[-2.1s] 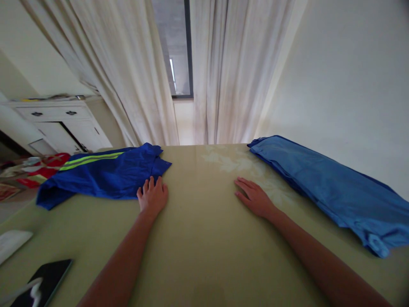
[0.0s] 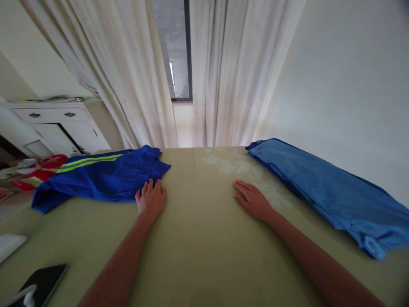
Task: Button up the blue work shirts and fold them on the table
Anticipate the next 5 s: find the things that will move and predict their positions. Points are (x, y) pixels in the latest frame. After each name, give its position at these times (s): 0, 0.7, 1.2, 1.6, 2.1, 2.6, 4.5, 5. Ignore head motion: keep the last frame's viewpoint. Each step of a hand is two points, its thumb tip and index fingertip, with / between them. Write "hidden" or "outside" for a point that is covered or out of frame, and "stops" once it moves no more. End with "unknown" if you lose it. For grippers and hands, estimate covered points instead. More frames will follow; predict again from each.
dark blue work shirt with reflective stripes: (104, 177) (143, 192) (189, 210) (196, 221) (192, 236) (226, 224) (218, 233) (233, 251)
left hand: (162, 187)/(159, 180) (209, 208)/(210, 196) (182, 192)/(181, 185) (226, 229)/(224, 227) (161, 217)/(154, 201) (127, 173)/(134, 169) (181, 230)/(179, 212) outside/(233, 293)
right hand: (236, 195)/(233, 185) (240, 189)/(234, 183) (233, 197)/(232, 186) (238, 192)/(235, 186) (259, 173)/(256, 173) outside (294, 264)/(278, 226) unknown

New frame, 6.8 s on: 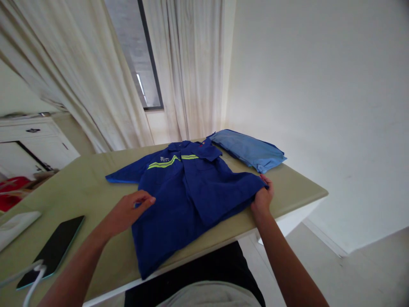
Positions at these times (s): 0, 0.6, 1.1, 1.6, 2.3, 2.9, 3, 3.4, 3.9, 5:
dark blue work shirt with reflective stripes: (187, 189) (185, 200) (186, 199) (186, 200) (186, 200) (186, 200) (186, 201) (188, 211) stops
left hand: (157, 202)/(154, 206) (158, 262)/(171, 248) (194, 239)/(197, 212) (195, 242)/(196, 212) (194, 242)/(196, 213) (195, 242)/(196, 213) (196, 247)/(197, 217) (152, 188)/(152, 184) (128, 187)/(115, 180) (122, 179)/(120, 176)
right hand: (256, 179)/(261, 176) (260, 208)/(253, 206) (222, 252)/(208, 223) (217, 251)/(210, 228) (217, 252)/(210, 228) (214, 243)/(210, 230) (214, 240)/(212, 238) (190, 211)/(187, 199) (182, 199)/(182, 186) (186, 194)/(183, 188)

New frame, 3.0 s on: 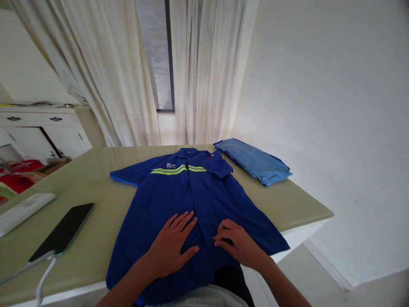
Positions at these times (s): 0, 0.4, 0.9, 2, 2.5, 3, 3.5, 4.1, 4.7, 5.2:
dark blue work shirt with reflective stripes: (190, 203) (190, 214) (191, 216) (192, 215) stops
left hand: (196, 251)/(200, 221) (160, 187)/(160, 182) (136, 182)/(124, 175) (132, 174)/(131, 171) (134, 179)/(134, 176) (155, 188)/(149, 181) (154, 188)/(149, 181) (153, 188)/(151, 179) (172, 195)/(170, 183) (171, 193)/(169, 181)
right hand: (215, 246)/(212, 244) (194, 214)/(191, 201) (186, 201)/(186, 188) (190, 196)/(188, 190) (190, 196)/(188, 190) (205, 180)/(208, 172) (224, 174)/(225, 172) (223, 174)/(223, 169) (207, 179)/(208, 172) (194, 183)/(195, 184)

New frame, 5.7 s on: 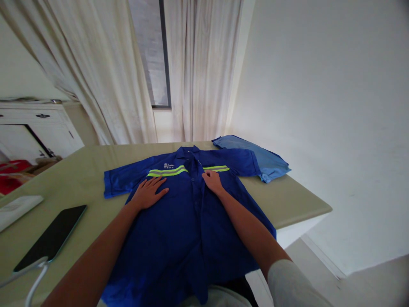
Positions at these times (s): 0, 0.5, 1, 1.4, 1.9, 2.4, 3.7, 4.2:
dark blue work shirt with reflective stripes: (190, 211) (186, 209) (187, 209) (186, 210) (187, 210) (187, 211) (183, 202) (183, 201)
left hand: (167, 189)/(166, 179) (168, 178)/(169, 174) (186, 177)/(187, 177) (185, 176)/(186, 176) (185, 176)/(188, 176) (186, 180)/(189, 175) (183, 181)/(184, 182) (185, 182)/(185, 182)
right hand: (204, 174)/(203, 179) (192, 184)/(189, 179) (188, 181)/(188, 182) (188, 180)/(189, 181) (188, 180)/(188, 181) (190, 179)/(192, 179) (184, 193)/(185, 190) (186, 190)/(187, 191)

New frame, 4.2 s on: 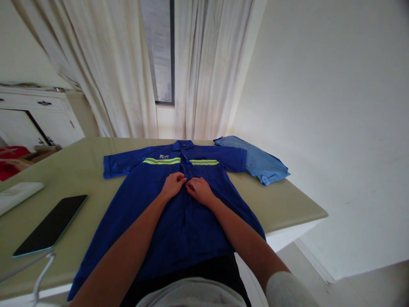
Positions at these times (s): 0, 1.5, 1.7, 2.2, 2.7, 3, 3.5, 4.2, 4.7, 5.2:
left hand: (186, 179)/(185, 179) (183, 179)/(186, 175) (183, 183)/(186, 180) (187, 188)/(183, 195) (188, 185)/(184, 192) (188, 185)/(185, 191) (189, 194)/(190, 194) (191, 209)/(196, 205) (199, 217)/(206, 208) (182, 181)/(186, 177)
right hand: (186, 187)/(187, 188) (179, 202)/(180, 198) (186, 197)/(186, 196) (185, 201)/(186, 197) (187, 198)/(185, 196) (187, 198)/(186, 198) (188, 193)/(189, 190) (188, 192)/(185, 191) (176, 186)/(179, 183) (181, 163)/(186, 168)

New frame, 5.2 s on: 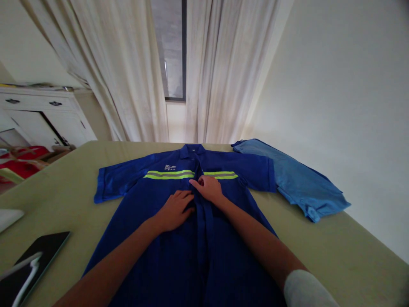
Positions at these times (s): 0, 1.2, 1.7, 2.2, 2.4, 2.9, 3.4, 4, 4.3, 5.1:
dark blue work shirt with reflective stripes: (192, 222) (195, 210) (194, 209) (194, 208) (195, 208) (195, 209) stops
left hand: (193, 207)/(198, 200) (193, 192)/(193, 191) (195, 191)/(194, 192) (194, 192)/(195, 193) (196, 192)/(197, 193) (195, 193)/(197, 195) (195, 190)/(195, 191) (194, 191)/(198, 191) (191, 192)/(193, 193) (194, 193)/(194, 191)
right hand: (191, 180)/(198, 185) (194, 192)/(199, 189) (197, 195)/(202, 193) (199, 191)/(204, 192) (199, 191)/(202, 193) (199, 190)/(201, 192) (199, 191)/(198, 192) (199, 195)/(197, 193) stops

